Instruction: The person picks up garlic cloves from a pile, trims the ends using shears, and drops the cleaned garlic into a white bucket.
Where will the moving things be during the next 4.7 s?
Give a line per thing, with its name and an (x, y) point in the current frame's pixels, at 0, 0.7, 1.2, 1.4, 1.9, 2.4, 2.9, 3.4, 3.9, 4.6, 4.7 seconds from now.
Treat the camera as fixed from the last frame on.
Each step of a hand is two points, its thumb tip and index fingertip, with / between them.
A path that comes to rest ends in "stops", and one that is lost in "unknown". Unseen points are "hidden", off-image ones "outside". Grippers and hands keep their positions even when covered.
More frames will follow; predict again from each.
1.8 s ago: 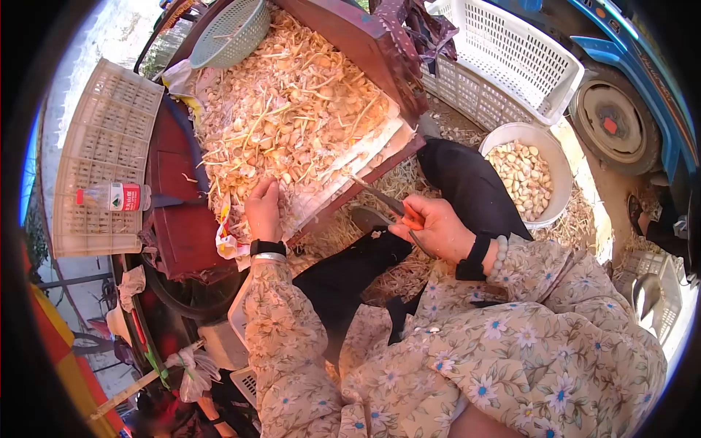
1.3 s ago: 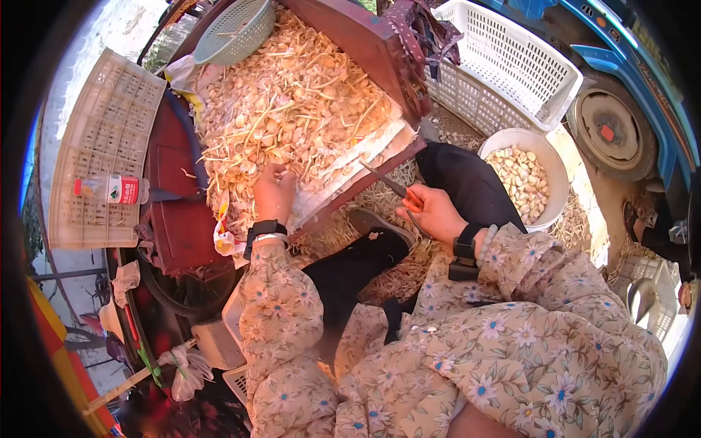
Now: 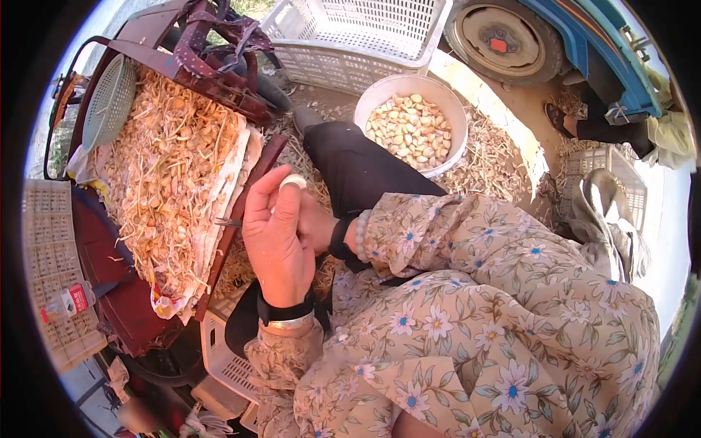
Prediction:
orange-handled shears: (235, 223) (268, 215) (264, 214) (261, 216) (257, 229) (260, 239) (261, 246) (266, 217) (262, 219) stops
garlic clove: hidden hidden hidden (183, 235) (188, 254) (219, 250) (221, 260) (215, 274) hidden hidden hidden
left hand: (279, 183)/(282, 166) (217, 365)/(214, 360) (186, 236)/(178, 226) (188, 238)/(182, 230) (189, 260)/(178, 250) (223, 256)/(210, 246) (226, 264)/(214, 255) (215, 279)/(211, 270) (188, 251)/(182, 238) (160, 255)/(170, 257) (155, 250)/(169, 253)
right hand: (274, 238)/(276, 232) (266, 235)/(282, 227) (262, 232)/(279, 222) (259, 235)/(276, 227) (266, 253)/(271, 228) (271, 264)/(275, 232) (273, 267)/(279, 235) (260, 234)/(287, 233) (262, 238)/(284, 229) stops

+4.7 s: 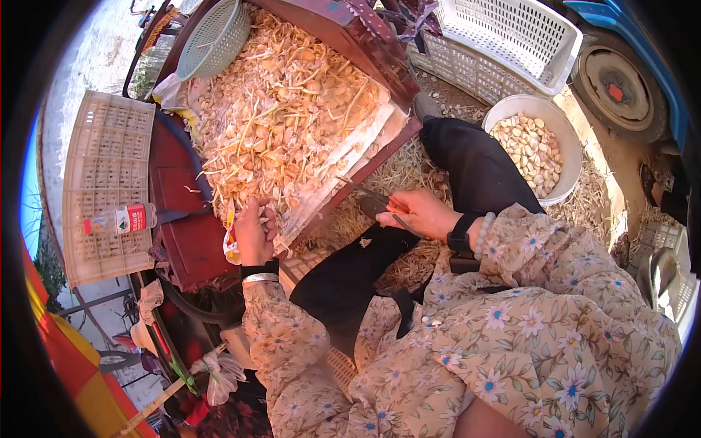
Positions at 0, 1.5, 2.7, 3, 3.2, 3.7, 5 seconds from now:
orange-handled shears: (382, 199) (387, 234) (390, 192) stops
garlic clove: (263, 209) (342, 230) hidden hidden hidden hidden hidden
left hand: (250, 196)/(264, 202) (329, 235)/(336, 228) (279, 198)/(273, 194) (287, 186)/(284, 176) (286, 186)/(283, 173) (274, 177)/(274, 172) (288, 170)/(281, 156)
right hand: (380, 221)/(400, 215) (388, 261)/(400, 235) (383, 209)/(393, 209) stops

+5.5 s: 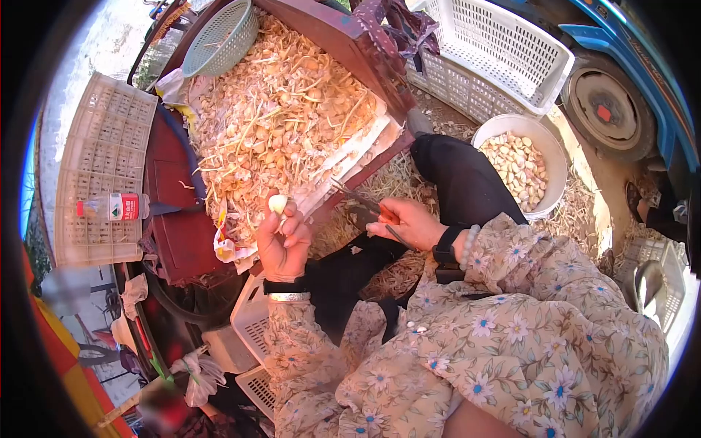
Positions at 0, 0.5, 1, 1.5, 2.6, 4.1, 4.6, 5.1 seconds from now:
orange-handled shears: (375, 207) (381, 251) (386, 273) (397, 242) (379, 200) (375, 201) (378, 229) (373, 234)
garlic clove: (278, 204) (351, 268) (368, 297) (290, 341) hidden hidden hidden hidden
garlic clove: hidden hidden hidden hidden hidden (255, 176) (334, 237) (334, 242)
left hand: (271, 214)/(275, 191) (332, 270)/(345, 254) (363, 297)/(375, 291) (290, 342)/(288, 333) (281, 172)/(276, 165) (270, 173)/(263, 169) (346, 239)/(336, 227) (349, 242)/(340, 233)
right hand: (370, 230)/(386, 222) (372, 285)/(369, 253) (379, 293)/(379, 284) (393, 264)/(397, 257) (378, 218)/(394, 210) (377, 218)/(391, 208) (378, 249)/(385, 220) (381, 253)/(391, 229)

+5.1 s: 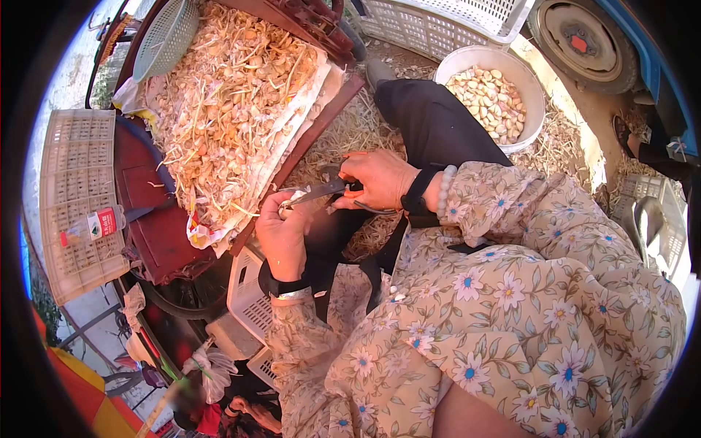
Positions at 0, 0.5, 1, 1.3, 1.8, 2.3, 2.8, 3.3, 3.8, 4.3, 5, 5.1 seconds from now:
orange-handled shears: (331, 187) (335, 156) (336, 178) (327, 233) (339, 173) (337, 160) stops
garlic clove: (289, 204) (303, 210) (333, 225) hidden hidden hidden hidden hidden hidden hidden hidden hidden
left hand: (305, 201)/(294, 193) (299, 212)/(303, 199) (322, 224)/(331, 212) (329, 224)/(335, 214) (256, 318)/(256, 312) (247, 155)/(239, 148) (231, 176)/(234, 173) (242, 157)/(237, 154) (243, 185)/(242, 183) (239, 163)/(230, 162) (217, 172)/(216, 173) (217, 171)/(216, 170)
right hand: (342, 206)/(351, 179) (327, 179)/(340, 194) (330, 220)/(332, 212) (335, 242)/(332, 228) (338, 198)/(353, 183) (337, 184)/(351, 173) stops

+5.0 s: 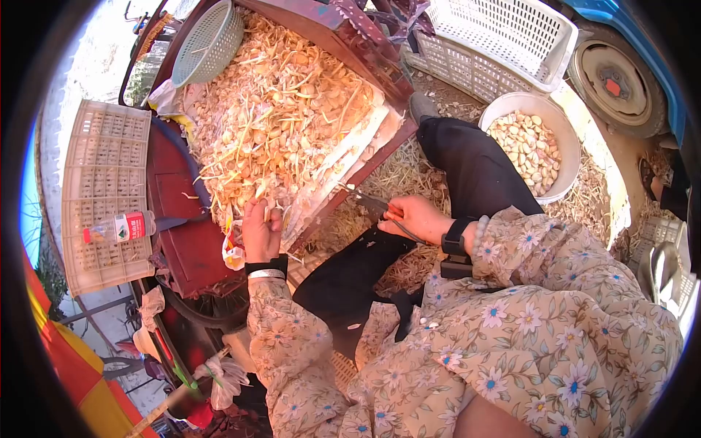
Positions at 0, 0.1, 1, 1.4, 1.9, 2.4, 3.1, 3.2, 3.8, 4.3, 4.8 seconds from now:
orange-handled shears: (381, 205) (382, 205) (406, 235) (441, 203) (430, 262) (415, 275) (447, 235) (433, 267) (428, 272) (446, 246) (398, 295)
garlic piece with dry stem: (266, 208) (269, 210) (399, 274) (403, 290) (406, 291) (407, 284) (424, 282) (416, 294) (411, 296) (403, 292) (411, 311)
left hand: (263, 200)/(261, 201) (263, 199)/(261, 198) (387, 271)/(400, 254) (392, 297)/(397, 268) (400, 299)/(406, 266) (409, 289)/(411, 276) (414, 272)/(425, 266) (405, 269)/(420, 259) (432, 295)/(428, 287) (398, 295)/(409, 285) (412, 294)/(422, 294)
right hand: (381, 227)/(395, 220) (380, 228)/(393, 220) (398, 266)/(394, 248) (414, 240)/(416, 224) (418, 300)/(418, 279) (420, 295)/(424, 280) (423, 262)/(419, 245) (411, 300)/(404, 271) (424, 297)/(426, 283) (438, 271)/(434, 255) (416, 312)/(414, 294)

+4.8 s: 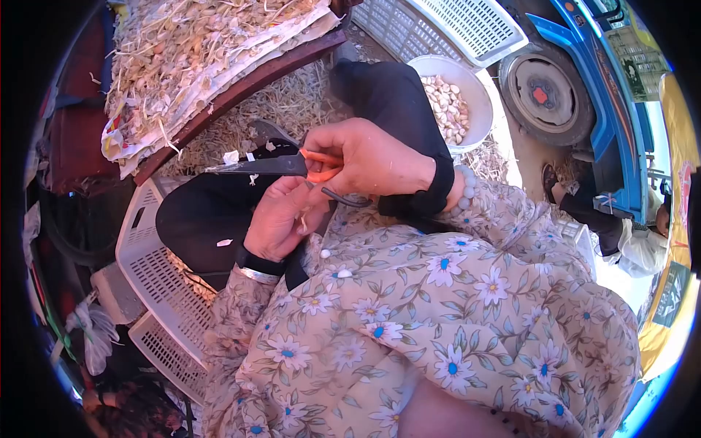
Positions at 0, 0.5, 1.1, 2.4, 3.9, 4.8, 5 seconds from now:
orange-handled shears: (296, 165) (361, 106) (363, 98) (390, 127) (405, 89) (395, 84) (395, 81)
garlic piece with dry stem: (306, 197) (307, 196) (352, 132) hidden hidden hidden hidden
left hand: (309, 179)/(319, 185) (302, 177)/(323, 173) (354, 100)/(370, 102) (368, 83)/(421, 95) (279, 113)/(282, 111) (306, 109)/(301, 95) (329, 112)/(325, 107)
right hand: (314, 193)/(315, 167) (339, 158)/(332, 142) (369, 123)/(378, 105) (399, 141)/(407, 123) (396, 110)/(417, 77) (388, 94)/(402, 69) (391, 93)/(406, 71)

